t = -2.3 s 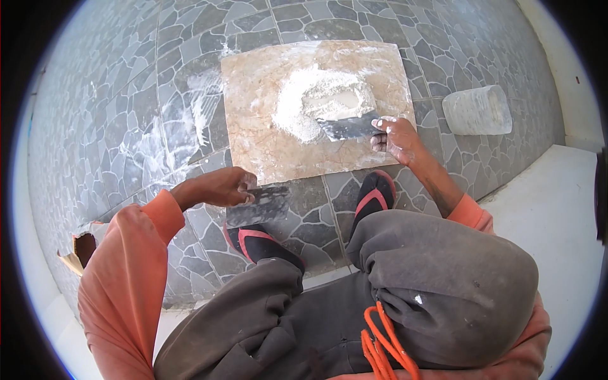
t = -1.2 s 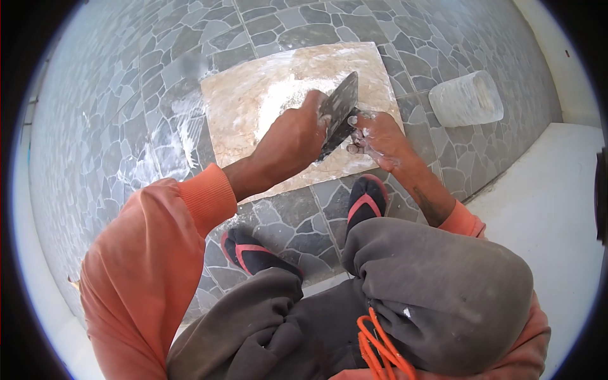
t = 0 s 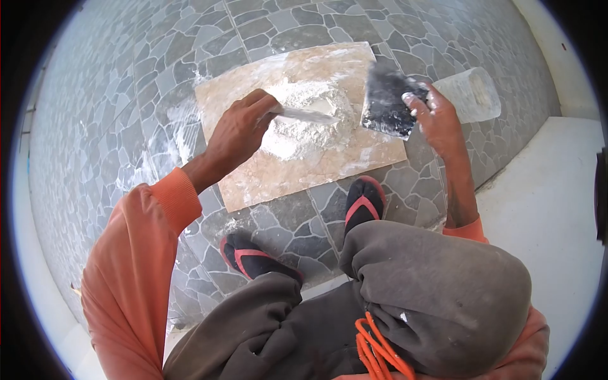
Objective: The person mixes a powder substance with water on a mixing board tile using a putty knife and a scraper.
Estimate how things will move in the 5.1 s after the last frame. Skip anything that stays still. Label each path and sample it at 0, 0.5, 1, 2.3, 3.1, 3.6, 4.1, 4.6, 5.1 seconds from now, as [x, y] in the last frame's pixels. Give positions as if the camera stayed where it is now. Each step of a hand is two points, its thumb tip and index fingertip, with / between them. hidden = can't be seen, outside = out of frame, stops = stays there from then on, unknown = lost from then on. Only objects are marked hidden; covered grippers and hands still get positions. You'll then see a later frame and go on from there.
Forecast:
gray rectangular metal scraper: [302, 115] [302, 137] [238, 105] [231, 155] [238, 177] [235, 183] [237, 182] [236, 183] [233, 186]
dark shiny metal putty blade: [391, 103] [328, 124] [356, 93] [371, 115] [348, 105] [376, 100] [359, 92] [360, 82] [350, 79]
left hand: [271, 118]/[275, 110] [261, 133]/[270, 124] [220, 122]/[217, 110] [219, 142]/[213, 140] [230, 171]/[221, 163] [226, 175]/[216, 170] [230, 174]/[222, 169] [230, 174]/[221, 170] [227, 179]/[218, 173]
right hand: [408, 97]/[405, 88] [352, 131]/[335, 120] [358, 75]/[356, 67] [370, 102]/[372, 98] [345, 92]/[347, 76] [373, 85]/[372, 84] [353, 79]/[355, 61] [355, 69]/[352, 57] [341, 68]/[339, 61]

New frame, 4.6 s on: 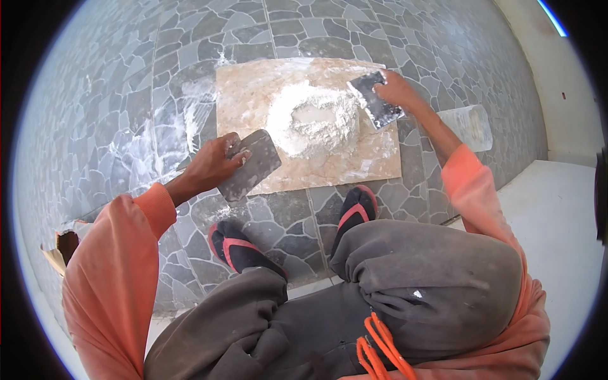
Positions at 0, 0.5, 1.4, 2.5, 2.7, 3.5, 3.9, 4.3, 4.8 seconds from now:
gray rectangular metal scraper: [249, 165] [244, 168] [249, 164] [328, 87] [301, 96] [285, 125] [286, 125] [305, 120] [302, 118]
dark shiny metal putty blade: [376, 99] [366, 95] [356, 117] [360, 121] [368, 122] [369, 98] [366, 99] [351, 118] [343, 121]
left hand: [246, 155]/[236, 150] [242, 159]/[231, 153] [245, 154]/[234, 148] [320, 98]/[311, 88] [296, 88]/[284, 75] [272, 118]/[270, 114] [276, 122]/[274, 120] [294, 113]/[298, 117] [291, 112]/[291, 122]
right hand: [375, 86]/[374, 75] [360, 83]/[358, 77] [352, 109]/[351, 90] [367, 104]/[367, 102] [374, 104]/[373, 101] [393, 113]/[378, 107] [393, 108]/[389, 128] [364, 128]/[356, 122] [351, 131]/[346, 122]

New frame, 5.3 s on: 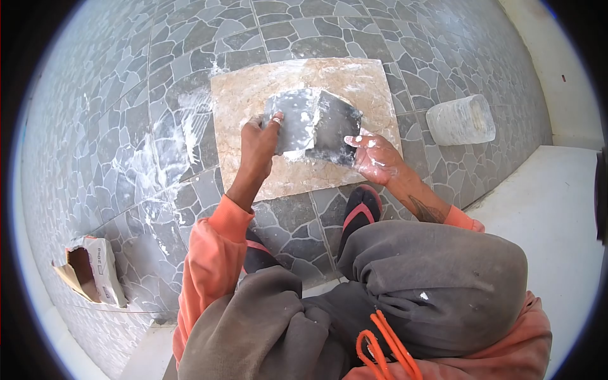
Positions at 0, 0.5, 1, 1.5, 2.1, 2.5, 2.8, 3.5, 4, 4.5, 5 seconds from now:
gray rectangular metal scraper: [293, 121] [277, 129] [317, 113] [305, 110] [320, 145] [280, 145] [260, 114] [214, 105] [220, 193] [226, 217] [243, 208]
dark shiny metal putty blade: [335, 129] [338, 108] [343, 102] [367, 97] [356, 124] [331, 111] [340, 110] [305, 61] [294, 67] [283, 83] [302, 84]
left hand: [280, 114]/[281, 121] [267, 125]/[268, 124] [311, 126]/[297, 114] [295, 130]/[289, 117] [294, 155]/[300, 147] [284, 146]/[285, 133] [254, 122]/[245, 117] [212, 93]/[210, 85] [213, 193]/[211, 181] [220, 217]/[217, 201] [236, 205]/[238, 189]
right hand: [350, 138]/[340, 129] [347, 127]/[351, 121] [341, 125]/[344, 124] [382, 106]/[386, 97] [385, 122]/[367, 113] [361, 111]/[348, 99] [357, 109]/[358, 99] [312, 48]/[298, 47] [296, 58]/[286, 54] [280, 76]/[276, 76] [305, 75]/[290, 71]

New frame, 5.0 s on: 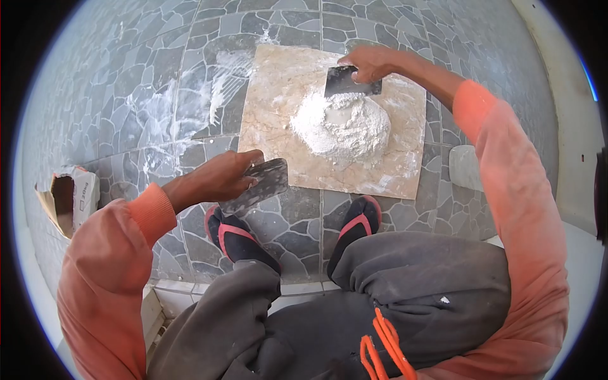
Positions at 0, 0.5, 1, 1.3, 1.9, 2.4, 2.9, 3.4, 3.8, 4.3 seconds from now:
gray rectangular metal scraper: [257, 186] [254, 190] [248, 190] [242, 193] [246, 198] [255, 195] [259, 193] [252, 193] [256, 192] [257, 195]
dark shiny metal putty blade: [351, 83] [355, 94] [303, 70] [280, 101] [289, 120] [328, 112] [343, 82] [298, 81] [302, 104] [339, 106]
left hand: [251, 182]/[257, 166] [251, 186]/[254, 170] [244, 187]/[247, 169] [239, 191]/[241, 174] [242, 195]/[245, 178] [252, 191]/[257, 171] [254, 189]/[261, 168] [247, 191]/[251, 171] [251, 189]/[258, 169] [252, 192]/[259, 170]
right hand: [359, 75]/[343, 65] [366, 86]/[348, 78] [311, 55]/[290, 59] [276, 90]/[270, 90] [294, 104]/[288, 106] [349, 95]/[335, 97] [362, 69]/[340, 63] [298, 64]/[280, 66] [306, 88]/[297, 90] [360, 94]/[346, 90]

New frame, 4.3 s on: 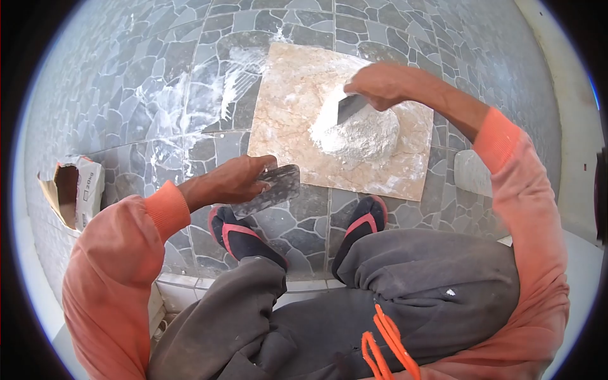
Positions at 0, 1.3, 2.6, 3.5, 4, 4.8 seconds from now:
gray rectangular metal scraper: [269, 190] [267, 189] [395, 102] [350, 90] [348, 87] [343, 81]
dark shiny metal putty blade: [351, 106] [325, 93] [406, 114] [331, 191] [312, 170] [326, 153]
left hand: [264, 187]/[271, 166] [263, 187]/[269, 168] [387, 117]/[380, 99] [352, 84]/[344, 57] unknown
right hand: [373, 96]/[359, 91] [327, 76]/[312, 79] [404, 110]/[399, 108] [347, 200]/[342, 202] [324, 185]/[317, 183] [337, 171]/[333, 163]

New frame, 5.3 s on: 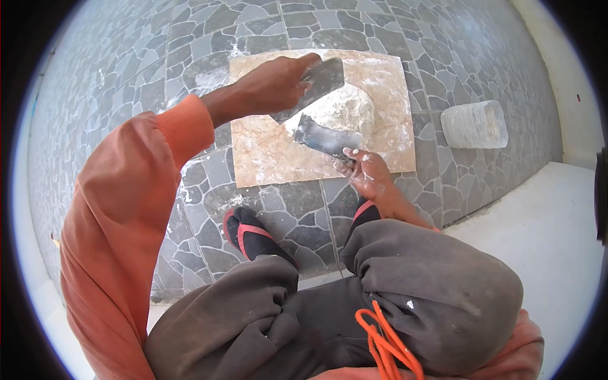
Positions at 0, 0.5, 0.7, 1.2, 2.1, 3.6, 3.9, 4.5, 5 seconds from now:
gray rectangular metal scraper: [313, 86] [355, 100] [342, 85] [330, 88] [346, 84] [341, 109] [353, 112] [322, 82] [253, 64]
dark shiny metal putty blade: [327, 138] [350, 133] [321, 164] [329, 159] [314, 174] [326, 136] [346, 131] [413, 88] [405, 84]
left hand: [307, 89]/[319, 65] [331, 103]/[349, 91] [323, 90]/[338, 73] [313, 94]/[327, 70] [326, 87]/[343, 71] [324, 110]/[346, 95] [335, 113]/[351, 102] [319, 79]/[330, 57] [246, 58]/[261, 34]
right hand: [348, 150]/[343, 146] [371, 141]/[367, 136] [340, 173]/[333, 169] [348, 161]/[343, 159] [339, 178]/[335, 176] [350, 139]/[345, 137] [364, 128]/[360, 126] [420, 65]/[422, 68] [401, 69]/[398, 66]

